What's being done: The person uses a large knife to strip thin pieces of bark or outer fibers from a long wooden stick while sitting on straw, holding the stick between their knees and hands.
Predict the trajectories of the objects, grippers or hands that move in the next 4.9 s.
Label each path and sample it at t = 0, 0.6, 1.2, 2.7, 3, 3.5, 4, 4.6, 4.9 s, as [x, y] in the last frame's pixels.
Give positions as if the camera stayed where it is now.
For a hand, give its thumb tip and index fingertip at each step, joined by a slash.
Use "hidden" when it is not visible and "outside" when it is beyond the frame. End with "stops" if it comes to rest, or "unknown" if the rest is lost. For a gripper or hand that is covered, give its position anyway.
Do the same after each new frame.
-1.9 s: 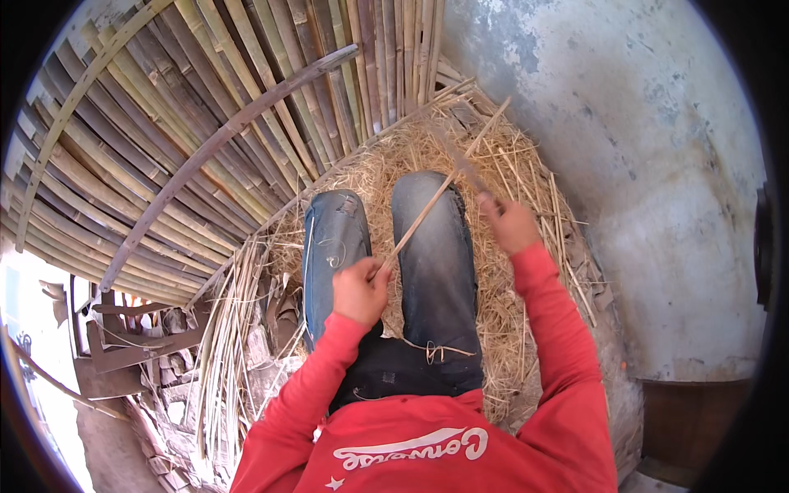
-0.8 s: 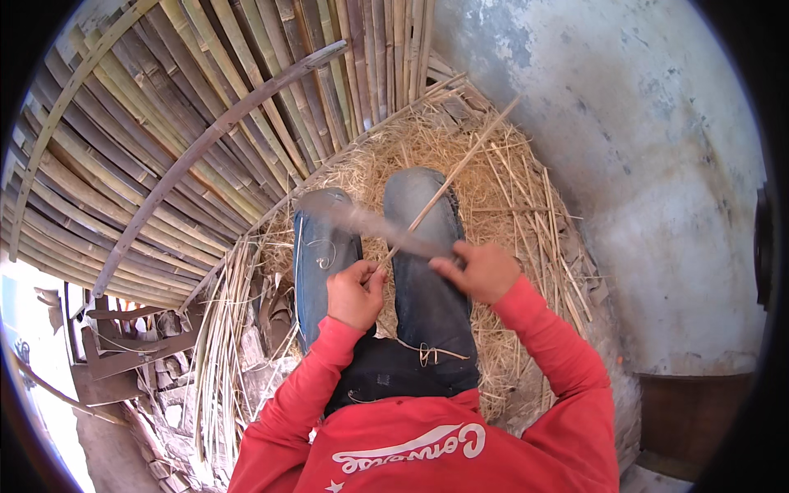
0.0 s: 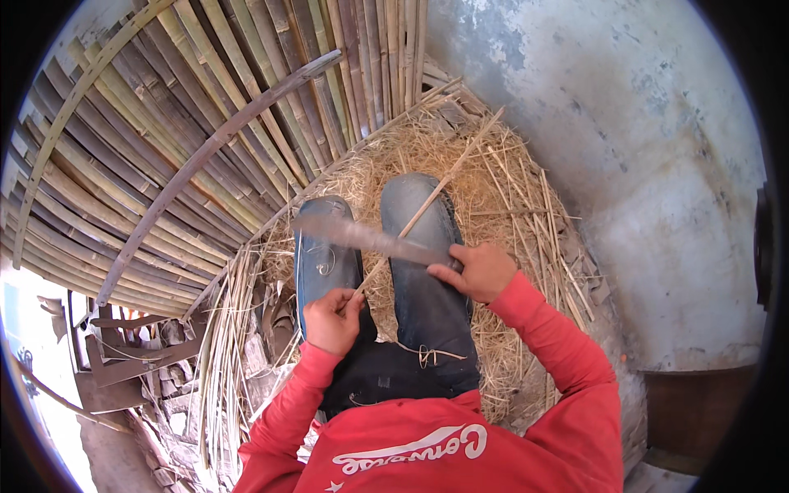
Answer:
large knife with dark handle: [387, 245] [442, 171] [392, 236] [417, 205] [404, 226] [411, 215] [450, 165] [447, 177] [467, 162]
long thin bamboo strip: [423, 210] [409, 227] [407, 231] [418, 225] [418, 220] [415, 225] [409, 229] stops
left hand: [357, 297]/[357, 297] [349, 323]/[347, 322] [337, 335]/[335, 333] [368, 290]/[365, 285] [377, 287]/[382, 293] [376, 296]/[377, 299] [364, 299]/[362, 298] [355, 289]/[351, 294] [356, 288]/[355, 292]
right hand: [440, 260]/[463, 256] [461, 221]/[484, 228] [442, 255]/[465, 254] [451, 256]/[471, 257] [441, 275]/[454, 268] [457, 243]/[467, 245] [480, 194]/[481, 217] [473, 207]/[471, 233] [485, 190]/[478, 215]

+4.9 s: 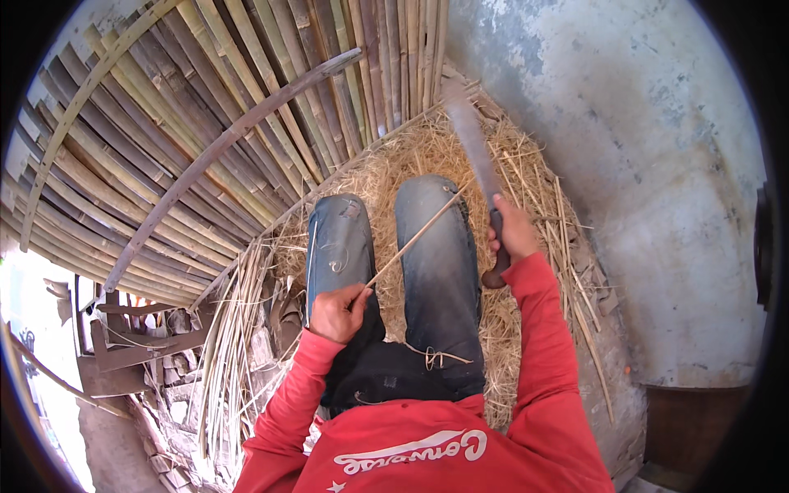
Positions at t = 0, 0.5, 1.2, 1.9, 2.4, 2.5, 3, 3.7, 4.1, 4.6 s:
large knife with dark handle: [481, 168] [436, 206] [428, 218] [412, 231] [457, 197] [479, 178] [482, 178] [491, 176] [459, 199] [464, 189]
long thin bamboo strip: [419, 234] [426, 225] [428, 224] [441, 209] [412, 237] [409, 238] [409, 239] [415, 235] [421, 222] [427, 218]
left hand: [366, 290]/[364, 294] [371, 286]/[370, 285] [381, 275]/[380, 277] [390, 269]/[391, 272] [316, 329]/[321, 326] [309, 329]/[314, 331] [305, 319]/[311, 330] [318, 307]/[321, 320] [332, 300]/[334, 311] [333, 286]/[336, 297]
right hand: [498, 196]/[490, 220] [466, 232]/[465, 260] [462, 248]/[463, 275] [452, 256]/[459, 281] [483, 227]/[481, 254] [496, 208]/[493, 235] [500, 208]/[492, 233] [502, 212]/[493, 238] [493, 223]/[485, 250] [495, 225]/[493, 252]

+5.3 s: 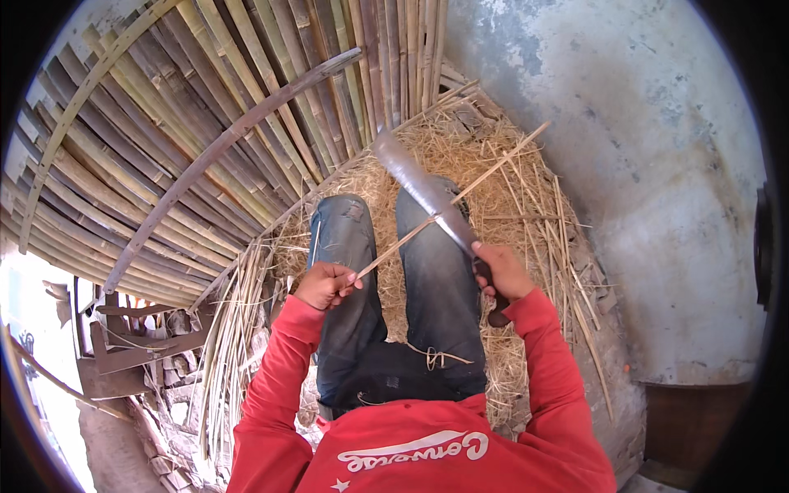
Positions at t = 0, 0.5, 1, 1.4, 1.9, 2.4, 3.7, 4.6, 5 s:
large knife with dark handle: [441, 212] [479, 182] [450, 203] [453, 207] [455, 208] hidden [499, 182] [473, 184] [454, 194]
long thin bamboo strip: [440, 213] [447, 206] [448, 208] [432, 222] [420, 230] [420, 231] [422, 229] [434, 218] [444, 211]
left hand: [356, 274]/[358, 286] [368, 267]/[372, 279] [370, 272]/[375, 270] [320, 312]/[313, 297] [314, 304]/[307, 301] [314, 303]/[308, 302] [318, 300]/[315, 311] [338, 295]/[339, 318] [347, 289]/[348, 311]
right hand: [475, 243]/[476, 270] [501, 214]/[492, 239] [480, 241]/[478, 267] [474, 278]/[478, 251] [465, 304]/[485, 244] unknown

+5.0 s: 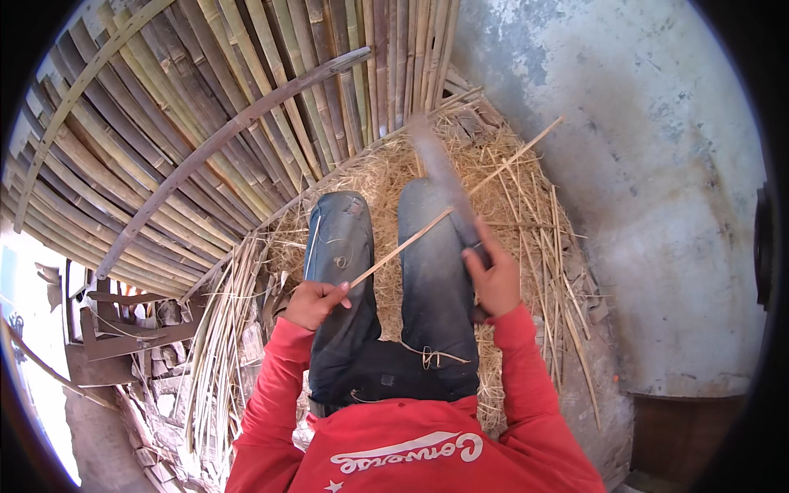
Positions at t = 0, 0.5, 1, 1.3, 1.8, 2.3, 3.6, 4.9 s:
large knife with dark handle: [455, 197] [431, 224] [465, 199] [470, 193] [459, 206] [459, 203] [495, 170] [449, 215]
left hand: [344, 287]/[343, 309] [359, 282]/[357, 302] [349, 285]/[346, 303] [343, 286]/[340, 300] [344, 287]/[340, 302] [350, 283]/[348, 297] [334, 288]/[335, 316] [359, 279]/[362, 305]
right hand: [474, 250]/[488, 216] [455, 265]/[465, 228] [485, 251]/[498, 217] [485, 249]/[501, 215] [481, 256]/[493, 221] [479, 261]/[490, 225] [488, 223]/[502, 191] [473, 266]/[484, 229]

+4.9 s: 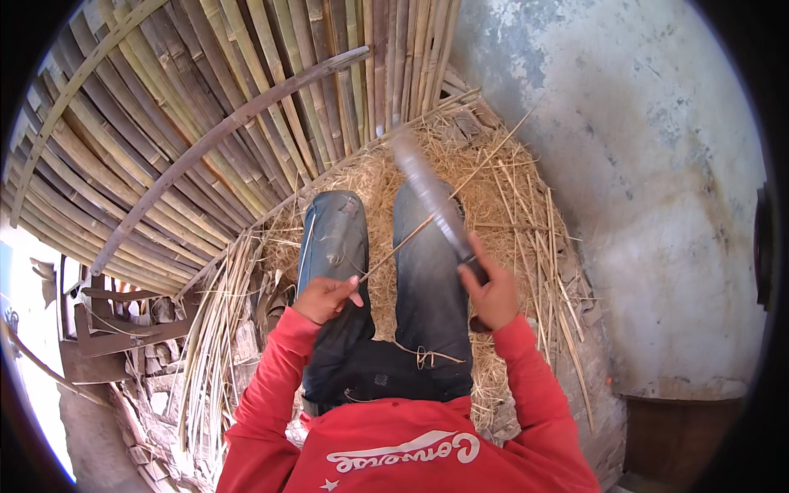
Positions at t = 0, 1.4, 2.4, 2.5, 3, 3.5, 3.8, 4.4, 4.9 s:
large knife with dark handle: [444, 216] [452, 215] [427, 229] [457, 205] [460, 198] [512, 188] [502, 171] [412, 217] [414, 221]
long thin bamboo strip: [438, 212] [449, 217] [418, 236] [420, 232] [403, 209] [525, 149] [508, 129] [337, 229] [318, 245]
left hand: [353, 278]/[356, 305] [357, 283]/[363, 295] [312, 319]/[311, 314] [313, 317]/[312, 311] [318, 304]/[318, 302] [429, 299]/[426, 298] [414, 294]/[414, 275] [345, 246]/[351, 225] [335, 257]/[343, 242]
right hand: [467, 266]/[480, 230] [470, 278]/[482, 242] [457, 277]/[467, 240] [468, 266]/[481, 230] [465, 266]/[476, 248] [455, 239]/[469, 224] [464, 254]/[477, 227] [473, 290]/[476, 263] [476, 288]/[478, 260]

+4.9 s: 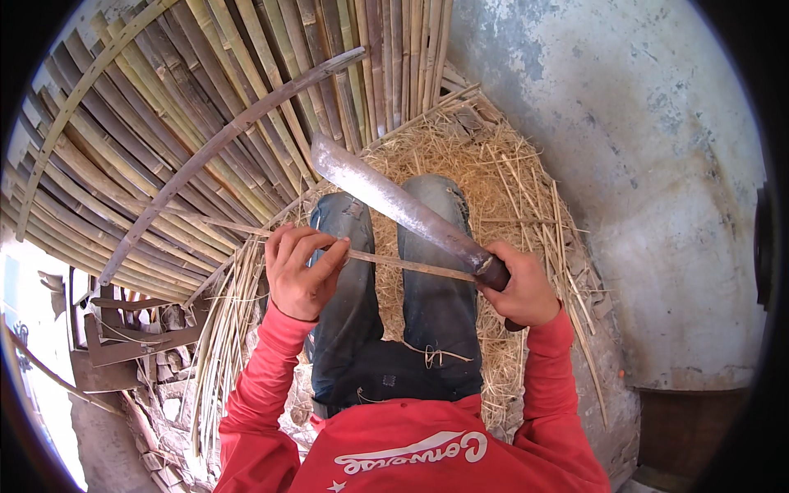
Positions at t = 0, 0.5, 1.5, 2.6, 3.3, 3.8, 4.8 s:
large knife with dark handle: [417, 218] [417, 220] [426, 246] [442, 196] [415, 235] [422, 216] [398, 249]
long thin bamboo strip: [320, 246] [326, 251] [340, 310] [433, 216] [429, 220] [440, 217] [425, 229]
left hand: [338, 258]/[345, 243] [339, 261]/[348, 245] [386, 309]/[392, 297] [380, 272]/[383, 259] [368, 283]/[368, 280] [384, 280]/[381, 276] [356, 301]/[354, 295]
right hand: [482, 283]/[483, 256] [482, 284]/[484, 258] [491, 291]/[485, 268] [476, 267]/[495, 245] [448, 279]/[473, 275] [451, 262]/[472, 269] [450, 274]/[472, 270]

